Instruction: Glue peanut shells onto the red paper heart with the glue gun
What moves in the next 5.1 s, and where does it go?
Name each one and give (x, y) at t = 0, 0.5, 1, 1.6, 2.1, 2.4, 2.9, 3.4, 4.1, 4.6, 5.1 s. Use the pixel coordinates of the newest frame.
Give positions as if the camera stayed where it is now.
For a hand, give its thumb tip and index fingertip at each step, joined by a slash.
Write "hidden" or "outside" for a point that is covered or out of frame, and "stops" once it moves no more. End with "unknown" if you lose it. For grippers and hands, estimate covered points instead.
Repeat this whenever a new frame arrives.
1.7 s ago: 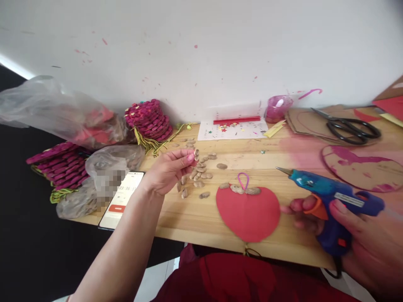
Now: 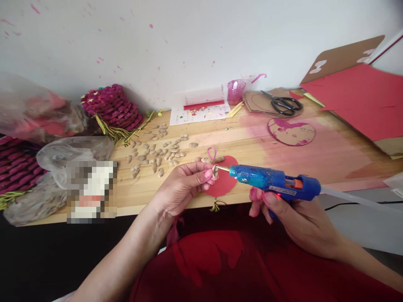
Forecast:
blue glue gun: (277, 183) (275, 182) (275, 181) (271, 181) (269, 188) (268, 188) (269, 188) (268, 184) (274, 152) (270, 149) (270, 148)
left hand: (218, 173)/(215, 172) (216, 173)/(214, 173) (214, 173)/(212, 171) (215, 174)/(211, 173) (212, 171)/(210, 170) (212, 171)/(209, 169) (212, 170)/(209, 168) (215, 168)/(211, 166) (221, 153)/(226, 156) (226, 155)/(230, 157) (225, 157)/(231, 159)
right hand: (263, 195)/(253, 207) (261, 193)/(253, 208) (260, 193)/(253, 208) (259, 193)/(251, 203) (257, 202)/(253, 215) (255, 201)/(252, 214) (255, 200)/(253, 213) (257, 195)/(255, 206) (277, 146)/(262, 158) (272, 144)/(257, 154) (271, 144)/(258, 154)

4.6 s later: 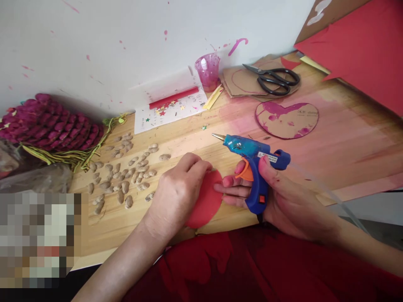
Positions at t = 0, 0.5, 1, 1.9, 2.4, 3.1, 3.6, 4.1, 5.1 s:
left hand: (203, 170)/(209, 170) (202, 172)/(211, 171) (201, 171)/(211, 167) (201, 172)/(210, 171) (202, 172)/(211, 171) (193, 181)/(206, 169) (202, 192)/(214, 172) (209, 194)/(215, 174) (207, 192)/(214, 174)
right hand: (259, 154)/(240, 169) (257, 156)/(241, 169) (258, 156)/(241, 170) (258, 155)/(240, 169) (257, 157)/(238, 169) (257, 157)/(239, 167) (258, 158)/(239, 167) (252, 161)/(235, 164) (251, 156)/(237, 170)

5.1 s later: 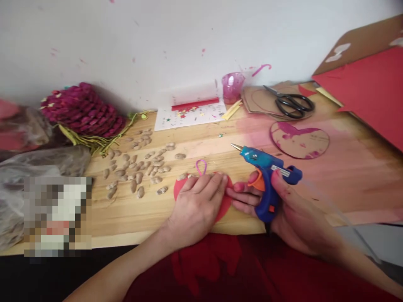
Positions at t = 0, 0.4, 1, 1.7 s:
blue glue gun: (269, 172) (273, 173) (279, 176) (285, 179)
peanut shell: hidden (223, 175) (223, 175) (214, 166)
left hand: (219, 195)/(227, 180) (206, 194)/(216, 185) (173, 204)/(173, 214) (199, 229)/(205, 223)
right hand: (268, 167)/(251, 178) (272, 169)/(255, 180) (280, 169)/(262, 184) (284, 175)/(264, 187)

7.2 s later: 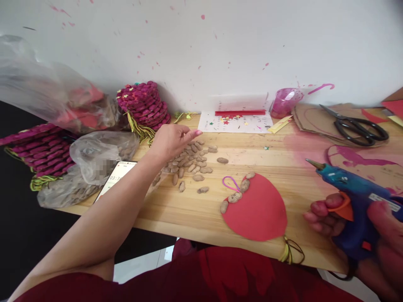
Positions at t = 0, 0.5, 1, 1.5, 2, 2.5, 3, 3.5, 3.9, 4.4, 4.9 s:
blue glue gun: (360, 197) (358, 196) (356, 196) (361, 200) (357, 198) (359, 197) (361, 200) (366, 203) outside outside outside
peanut shell: hidden hidden hidden hidden hidden hidden hidden (221, 155) (268, 203) (281, 220) (278, 220)
right hand: (363, 200)/(333, 200) (362, 201)/(342, 197) (357, 199)/(331, 200) (364, 200)/(334, 204) (362, 201)/(334, 199) (362, 200)/(330, 202) (372, 202)/(335, 205) (370, 204)/(332, 205) outside/(368, 290) outside outside

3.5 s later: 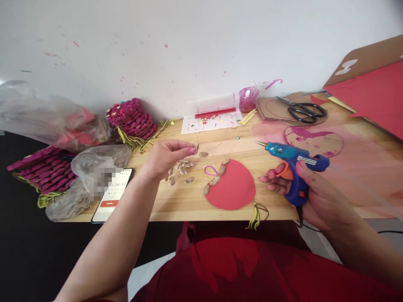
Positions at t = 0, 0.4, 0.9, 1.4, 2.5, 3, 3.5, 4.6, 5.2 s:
blue glue gun: (295, 162) (308, 189) (307, 203) (305, 203) (298, 199) (302, 200) (299, 199) (295, 196) (295, 206)
peanut shell: (196, 148) (228, 174) (237, 184) (235, 185) (234, 186) (232, 183) (234, 184) (231, 181) (229, 176)
left hand: (198, 151)/(194, 149) (227, 176)/(224, 176) (238, 187)/(233, 182) (235, 188)/(231, 183) (234, 189)/(230, 185) (232, 186)/(229, 180) (233, 186)/(230, 181) (231, 185)/(227, 180) (228, 180)/(224, 176)
right hand: (294, 161)/(279, 170) (306, 197)/(286, 212) (299, 213)/(289, 233) (296, 214)/(288, 237) (288, 209)/(278, 226) (291, 211)/(281, 227) (288, 210)/(277, 227) (284, 205)/(275, 221) (286, 217)/(283, 242)

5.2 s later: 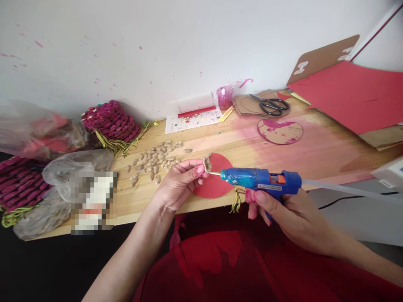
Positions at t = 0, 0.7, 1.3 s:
right hand: (254, 191)/(254, 213) (251, 191)/(253, 211) (248, 186)/(248, 204)

